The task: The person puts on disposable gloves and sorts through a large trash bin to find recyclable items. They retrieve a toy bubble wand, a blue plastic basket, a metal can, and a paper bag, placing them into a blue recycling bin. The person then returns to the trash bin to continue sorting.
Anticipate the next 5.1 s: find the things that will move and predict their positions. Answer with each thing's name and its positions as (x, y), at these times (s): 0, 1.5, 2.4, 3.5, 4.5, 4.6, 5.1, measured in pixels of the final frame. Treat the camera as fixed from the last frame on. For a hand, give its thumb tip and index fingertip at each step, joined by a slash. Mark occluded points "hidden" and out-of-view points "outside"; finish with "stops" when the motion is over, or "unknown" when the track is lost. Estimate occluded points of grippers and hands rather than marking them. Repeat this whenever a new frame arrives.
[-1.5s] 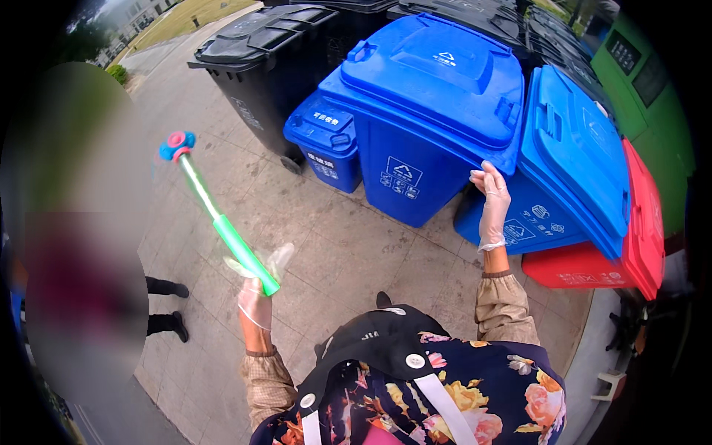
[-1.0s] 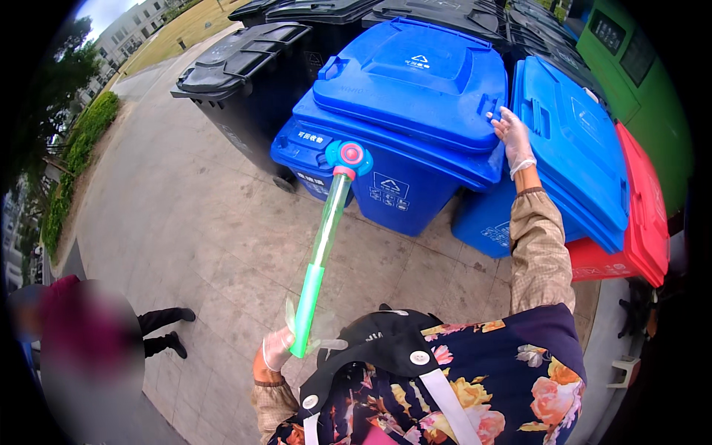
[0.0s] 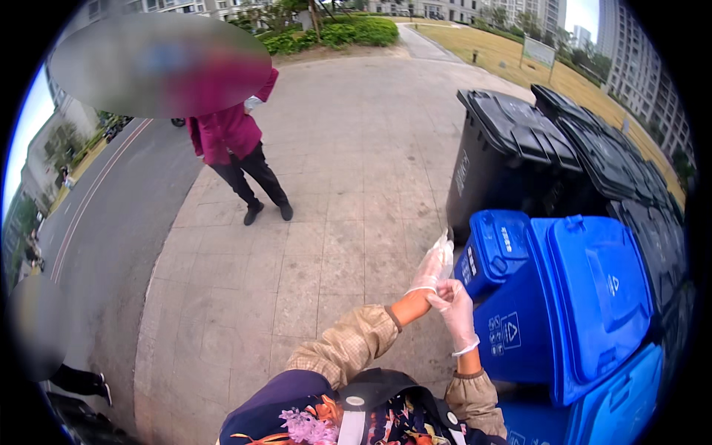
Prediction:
left hand: (435, 260)/(437, 250) (244, 240)/(241, 232) (190, 256)/(190, 252) (90, 336)/(95, 321) (56, 350)/(61, 334) (60, 348)/(51, 328) (44, 349)/(52, 348)
right hand: (427, 299)/(437, 290) (236, 265)/(243, 261) (208, 285)/(210, 285) (136, 344)/(142, 347) (56, 319)/(61, 324) (52, 319)/(54, 322) (49, 330)/(49, 321)

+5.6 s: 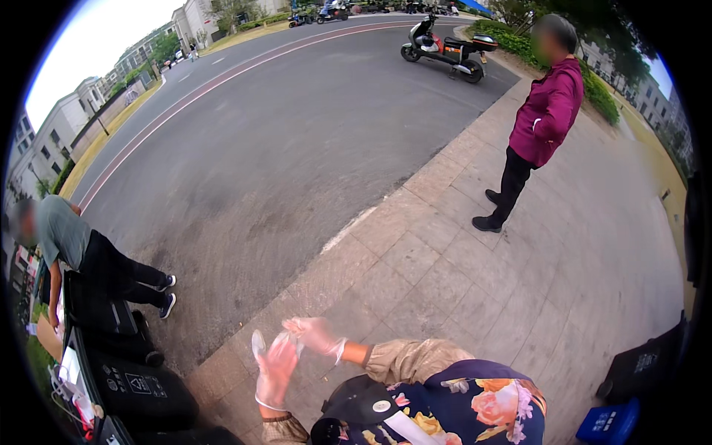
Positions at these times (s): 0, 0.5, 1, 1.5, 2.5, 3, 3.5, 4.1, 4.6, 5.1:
left hand: (255, 356)/(266, 337) (255, 323)/(273, 304) (267, 331)/(282, 311) (268, 343)/(284, 318) (264, 294)/(261, 286) (278, 282)/(280, 277) (300, 283)/(303, 279) (300, 297)/(312, 302) (274, 289)/(278, 278) (280, 286)/(277, 273)
right hand: (288, 330)/(287, 325) (294, 298)/(290, 295) (311, 298)/(306, 300) (310, 309)/(308, 308) (282, 350)/(285, 345) (304, 323)/(304, 324) (319, 322)/(322, 314) (300, 338)/(301, 334) (303, 339)/(302, 326) (311, 313)/(313, 296)

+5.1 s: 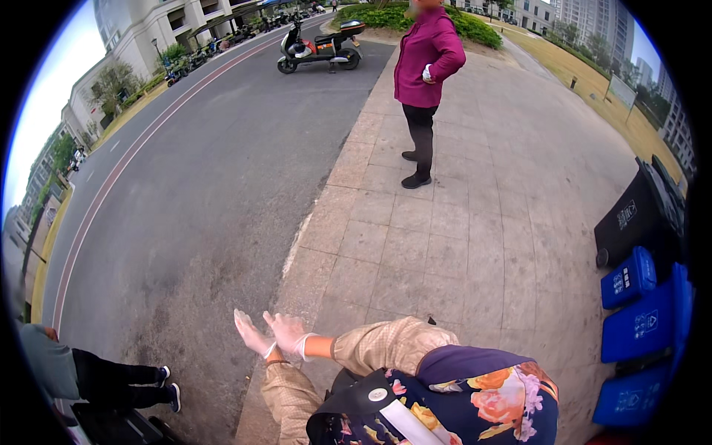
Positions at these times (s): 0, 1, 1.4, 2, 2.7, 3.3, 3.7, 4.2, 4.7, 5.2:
left hand: (240, 319)/(235, 311) (235, 363)/(242, 348) (248, 363)/(254, 359) (252, 366)/(244, 365) (258, 375)/(253, 369) (290, 416)/(284, 407) (234, 403)/(237, 401) (173, 367)/(171, 375) (153, 399)/(155, 410) outside
right hand: (275, 331)/(271, 318) (291, 390)/(295, 385) (298, 396)/(299, 390) (264, 392)/(261, 386) (278, 417)/(278, 416) (284, 443)/(283, 441) (227, 415)/(227, 418) (174, 378)/(174, 378) (160, 414)/(167, 417) (149, 417)/(158, 419)

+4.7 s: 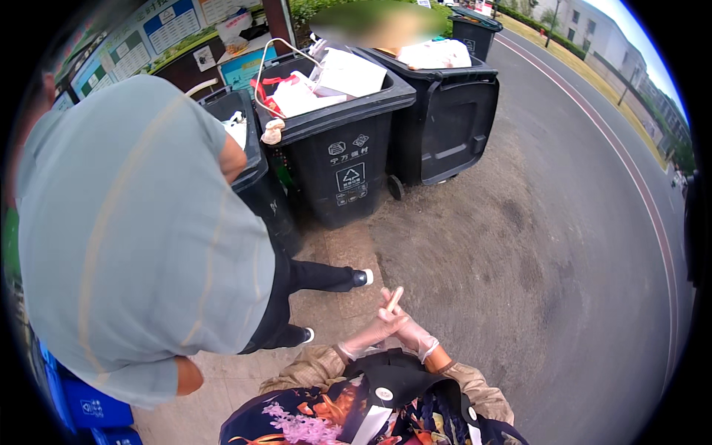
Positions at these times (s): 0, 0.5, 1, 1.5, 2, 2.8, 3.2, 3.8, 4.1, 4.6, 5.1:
small crumpled tissue wad: (273, 131) (273, 131) (271, 130) (246, 81) hidden hidden hidden hidden hidden hidden hidden
white wire clothes hanger: (278, 72) (278, 72) (278, 72) (278, 72) (237, 76) (206, 124) stops
round clear takeout bowl with white sleeve: hidden hidden hidden hidden (320, 62) (328, 68) (347, 91) (344, 86) (342, 83) (327, 90) (337, 91)
blue drink can: hidden hidden hidden hidden hidden hidden hidden hidden (308, 92) (303, 115) (312, 91)
left hand: (404, 322)/(401, 291) (299, 194)/(286, 182) (266, 134)/(266, 132) (253, 92)/(244, 90) (198, 63)/(201, 64) (318, 69)/(318, 68) (333, 106)/(321, 97) (334, 103)/(330, 96) (298, 102)/(298, 91) (301, 127)/(289, 116) (304, 102)/(304, 86)
right hand: (383, 310)/(387, 292) (413, 247)/(407, 251) (395, 172)/(390, 173) (368, 95)/(364, 95) (348, 83)/(345, 85) (330, 75)/(336, 74) (362, 65)/(362, 53) (312, 71)/(308, 62) (344, 64)/(344, 58) (327, 74)/(333, 71) (346, 63)/(348, 66)

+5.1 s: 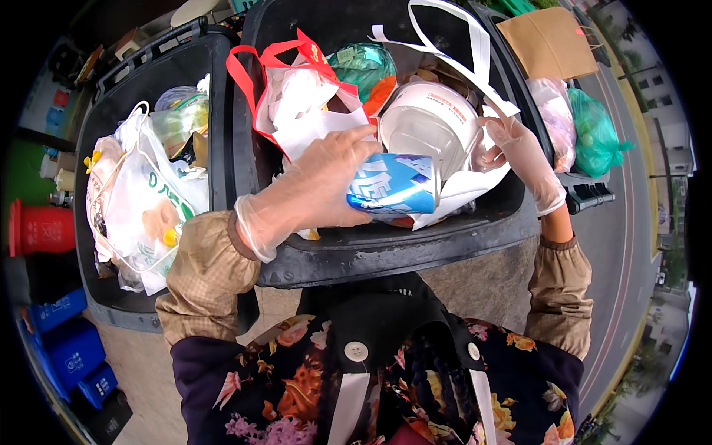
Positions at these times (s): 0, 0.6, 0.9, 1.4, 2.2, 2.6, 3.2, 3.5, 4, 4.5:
white insulated takeout bag: (462, 156) (476, 142) (469, 149) (477, 148) (399, 53) stops
round clear takeout bowl with white sleeve: (426, 131) (415, 166) (413, 170) (412, 169) (414, 182) stops
blue drink can: (392, 184) (440, 240) (434, 247) (432, 239) (391, 271) (343, 231) (359, 207) stops
small paper food cup: hidden (444, 123) (431, 109) (444, 113) (417, 103) (400, 97) stops
red and white tote bag: (303, 106) (303, 106) (303, 106) (303, 106) (303, 106) (312, 118) (316, 121) (302, 127) (313, 122) (309, 119)
crumpled white paper napkin: (295, 92) (295, 92) (295, 92) (295, 92) (295, 92) (295, 92) (275, 66) (257, 92) (283, 47) (283, 47)
white rectangular food tray: hidden hidden hidden hidden hidden hidden (293, 96) (293, 96) (293, 96) (284, 71)
left hand: (362, 211)/(375, 148) (406, 246)/(427, 197) (396, 256)/(416, 208) (397, 249)/(415, 200) (354, 295)/(359, 236) (315, 254)/(313, 198) (338, 231)/(329, 187) (343, 238)/(336, 192) (341, 235)/(339, 191) (339, 233)/(337, 191)
right hand: (489, 125)/(483, 119) (499, 91)/(484, 86) (462, 127)/(458, 117) (467, 113)/(472, 109) (339, 125)/(325, 106) (360, 178)/(354, 177) (278, 79)/(285, 61) (267, 101)/(271, 99) (305, 66)/(298, 53) (325, 57)/(321, 53)

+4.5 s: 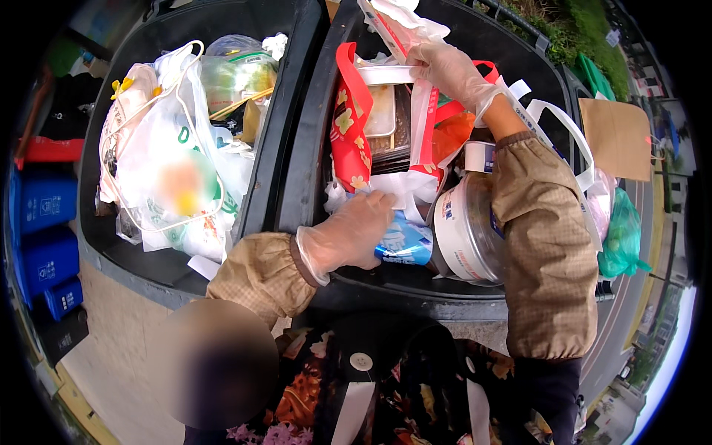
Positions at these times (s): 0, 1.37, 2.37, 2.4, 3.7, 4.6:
blue drink can: (400, 241) (403, 233) (394, 228) (393, 229) hidden (398, 236)
red and white tote bag: (384, 133) (387, 81) (381, 127) (378, 126) (393, 104) (385, 137)
white rectangular food tray: (382, 75) (255, 123) (192, 179) stops
sauce-stained white food tray: (379, 110) hidden (372, 113) (370, 111) (156, 157) (165, 170)
left hand: (372, 259)/(383, 217) (373, 250)/(399, 209) (365, 247)/(377, 202) (364, 246)/(377, 202) (380, 244)/(398, 202) (367, 253)/(374, 214)
right hand: (421, 72)/(418, 66) (323, 166)/(315, 163) (394, 126)/(392, 122) (388, 125)/(387, 121) (182, 182)/(190, 175) (424, 148)/(430, 135)

